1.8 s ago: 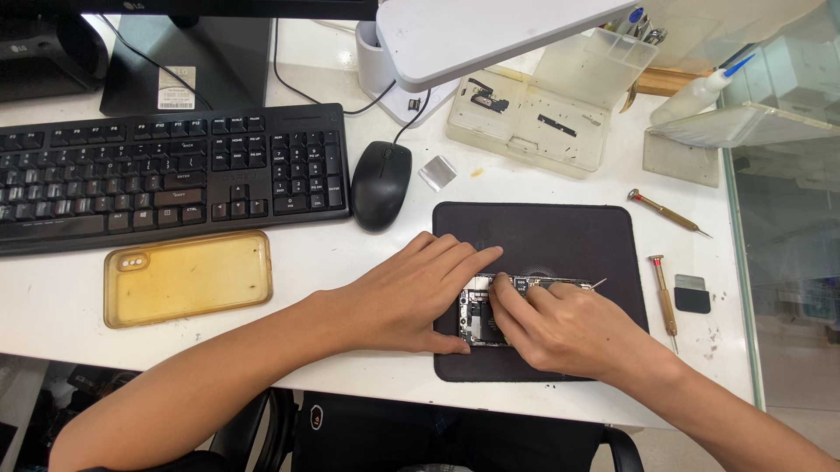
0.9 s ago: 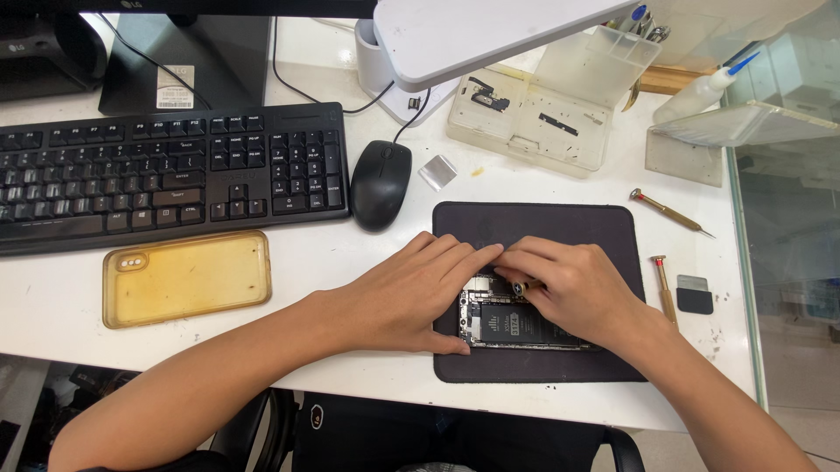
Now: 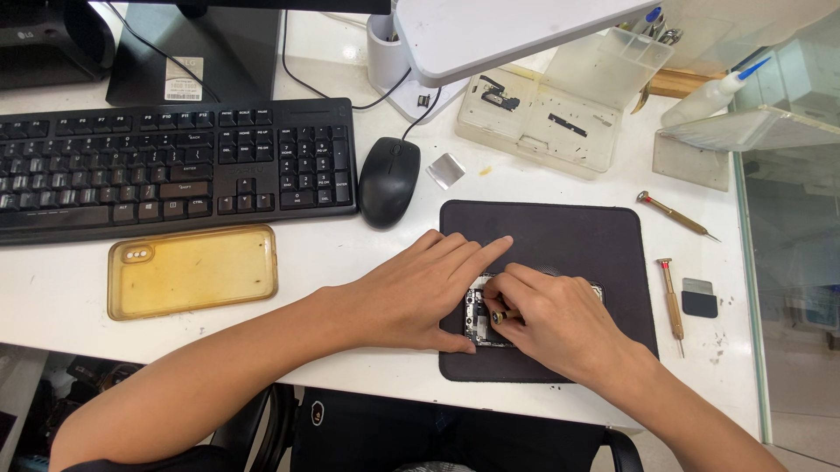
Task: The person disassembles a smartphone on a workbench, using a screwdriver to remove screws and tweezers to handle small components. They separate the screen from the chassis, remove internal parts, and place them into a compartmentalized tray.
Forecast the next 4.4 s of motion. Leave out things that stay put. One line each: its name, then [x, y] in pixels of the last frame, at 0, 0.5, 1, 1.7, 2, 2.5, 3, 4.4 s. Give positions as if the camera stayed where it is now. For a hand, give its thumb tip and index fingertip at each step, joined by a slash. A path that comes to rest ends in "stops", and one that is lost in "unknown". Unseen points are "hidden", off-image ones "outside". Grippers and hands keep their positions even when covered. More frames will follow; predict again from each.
brass screwdriver with black collar: [504, 315] [497, 319] [501, 319] [502, 319] [501, 321] [498, 318] [516, 339] [516, 331]

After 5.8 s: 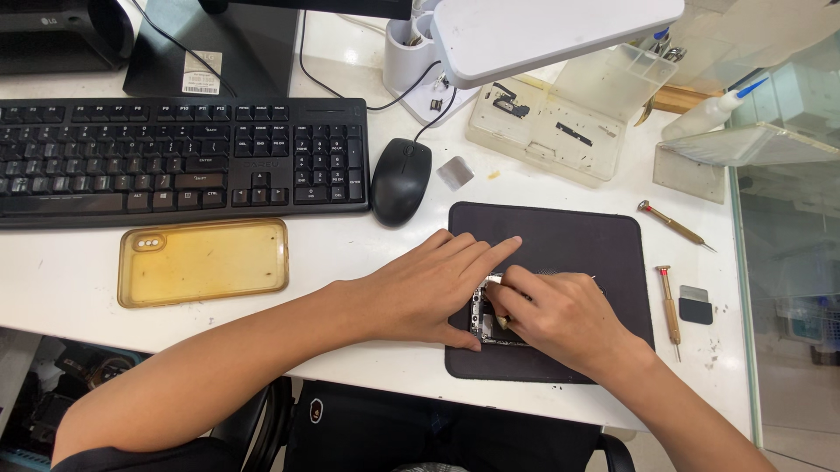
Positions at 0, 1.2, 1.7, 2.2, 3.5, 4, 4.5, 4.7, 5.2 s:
brass screwdriver with black collar: [508, 321] [490, 307] [480, 310] [486, 307] [662, 324] stops
left hand: [472, 357]/[514, 242] [468, 356]/[507, 243] [466, 359]/[507, 243] [466, 358]/[507, 243] [544, 430]/[590, 365] outside outside outside outside
right hand: [500, 305]/[500, 290] [477, 305]/[487, 295] [479, 315]/[490, 306] [486, 313]/[487, 299] [750, 466]/[755, 453] [585, 388]/[582, 386] [598, 393]/[594, 381] [606, 401]/[602, 391] [585, 398]/[592, 396]

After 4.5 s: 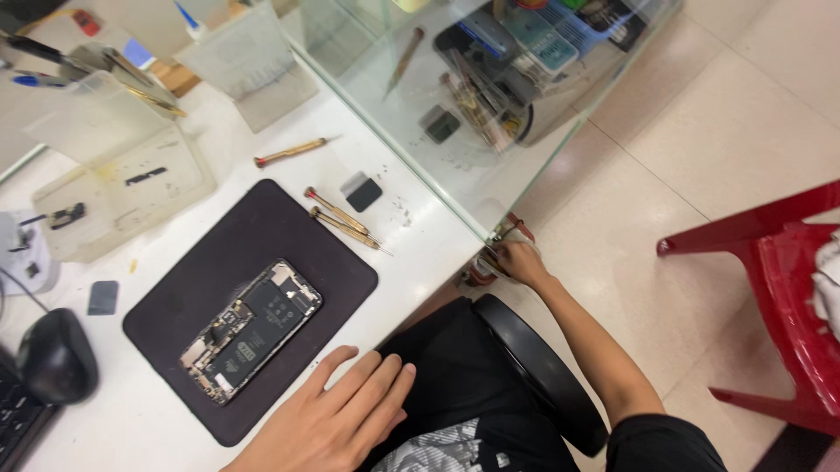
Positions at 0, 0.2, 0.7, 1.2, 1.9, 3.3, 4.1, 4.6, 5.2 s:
brass screwdriver with blue collar: hidden hidden hidden hidden [549, 273] [198, 342] [140, 378] [128, 388] [134, 385]
left hand: [402, 418]/[404, 368] [405, 422]/[404, 374] [401, 424]/[401, 374] [372, 422]/[371, 378] [199, 439]/[151, 342] [197, 436]/[132, 344] [188, 437]/[123, 343] stops
right hand: [502, 254]/[495, 246] [510, 253]/[503, 248] [502, 264]/[509, 255] [505, 252]/[509, 247] [539, 270]/[546, 264] [172, 367]/[102, 345] [107, 411]/[32, 411] [109, 410]/[29, 416] [111, 399]/[18, 402]

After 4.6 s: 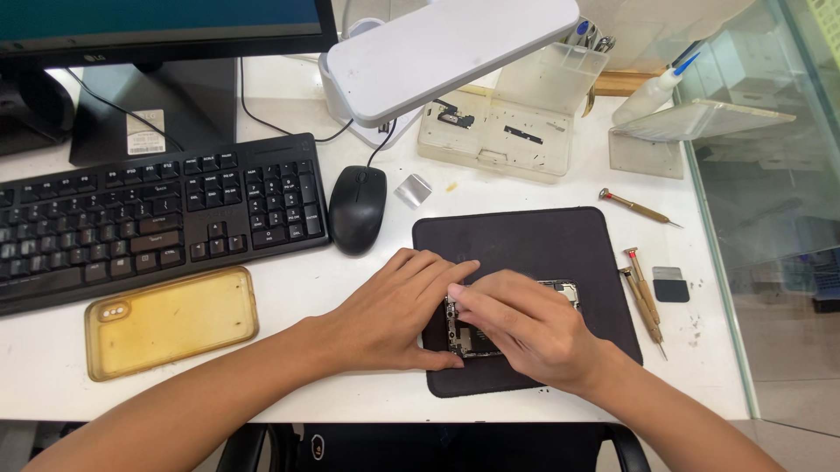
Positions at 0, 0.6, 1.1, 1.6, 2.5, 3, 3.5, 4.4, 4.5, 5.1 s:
brass screwdriver with blue collar: [455, 302] [466, 304] [470, 302] [507, 291] [593, 274] [621, 296] stops
curved metal tweezers: hidden hidden hidden hidden hidden hidden hidden hidden [605, 412] [509, 325]
left hand: [455, 373]/[470, 265] [459, 373]/[472, 262] [464, 371]/[471, 282] [469, 333]/[471, 308] [457, 302]/[439, 294] [452, 305]/[436, 294] [479, 307]/[467, 300] [472, 300]/[459, 291] stops
right hand: [464, 318]/[452, 288] [469, 310]/[462, 275] [464, 316]/[463, 279] [495, 308]/[506, 255] [582, 277]/[588, 257] [798, 406]/[803, 394] [628, 391]/[638, 398] [645, 460]/[633, 414] [601, 433]/[583, 381] [525, 343]/[497, 318]

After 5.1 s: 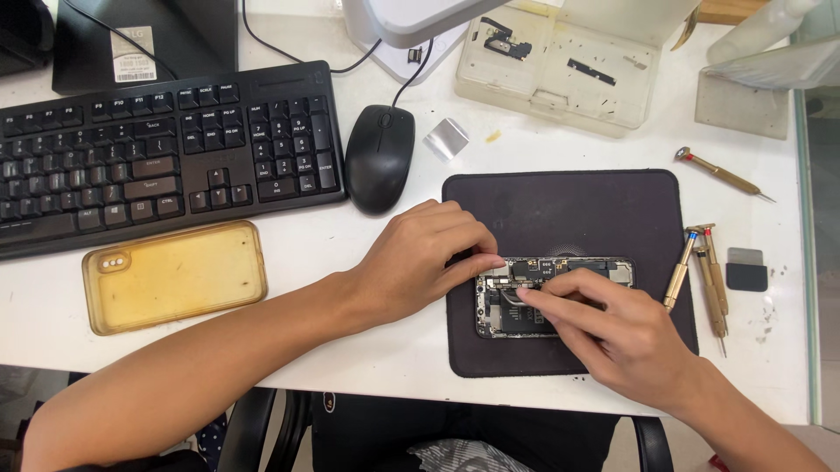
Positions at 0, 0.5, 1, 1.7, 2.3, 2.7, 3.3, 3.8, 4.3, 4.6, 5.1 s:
curved metal tweezers: [538, 300] [546, 312] [536, 296] [537, 295] [533, 302] [532, 305] [531, 306] [532, 306] [532, 305] [557, 308] [567, 298]
left hand: [501, 268]/[485, 260] [497, 271]/[481, 261] [499, 270]/[483, 263] [499, 269]/[484, 264] [499, 270]/[483, 265] [499, 270]/[483, 265] [498, 270]/[482, 265] [499, 271]/[481, 266] [498, 272]/[480, 266] [496, 281]/[489, 268] [505, 290]/[503, 275]
right hand: [554, 320]/[526, 292] [555, 331]/[532, 298] [552, 306]/[524, 284] [554, 303]/[521, 282] [547, 320]/[525, 293] [543, 324]/[523, 296] [543, 323]/[521, 300] [542, 322]/[518, 301] [544, 324]/[520, 298] [571, 314]/[546, 296] [572, 300]/[556, 281]

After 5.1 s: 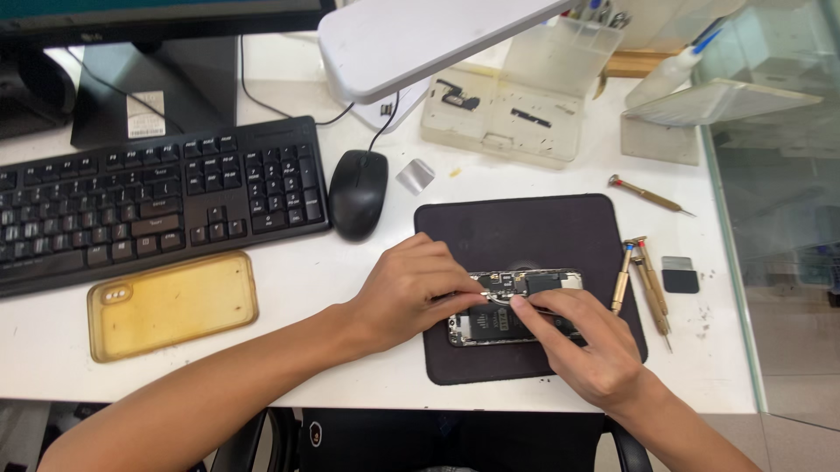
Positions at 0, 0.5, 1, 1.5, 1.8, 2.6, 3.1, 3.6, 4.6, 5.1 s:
curved metal tweezers: [533, 308] [596, 284] [599, 288] [602, 281] [569, 294] [497, 306] [486, 315] [481, 320] [502, 313] [502, 314]
left hand: [479, 305]/[475, 291] [503, 135]/[497, 134] [485, 112]/[489, 120] [516, 141]/[505, 133] [472, 328]/[478, 255] [457, 355]/[460, 247] [457, 358]/[465, 240] stops
right hand: [539, 311]/[521, 293] [585, 288]/[582, 271] [588, 294]/[587, 276] [589, 290]/[593, 273] [562, 298]/[562, 276] [470, 298]/[467, 281] [486, 299]/[469, 283] [483, 300]/[469, 283] [493, 322]/[488, 294] [493, 316]/[487, 295]

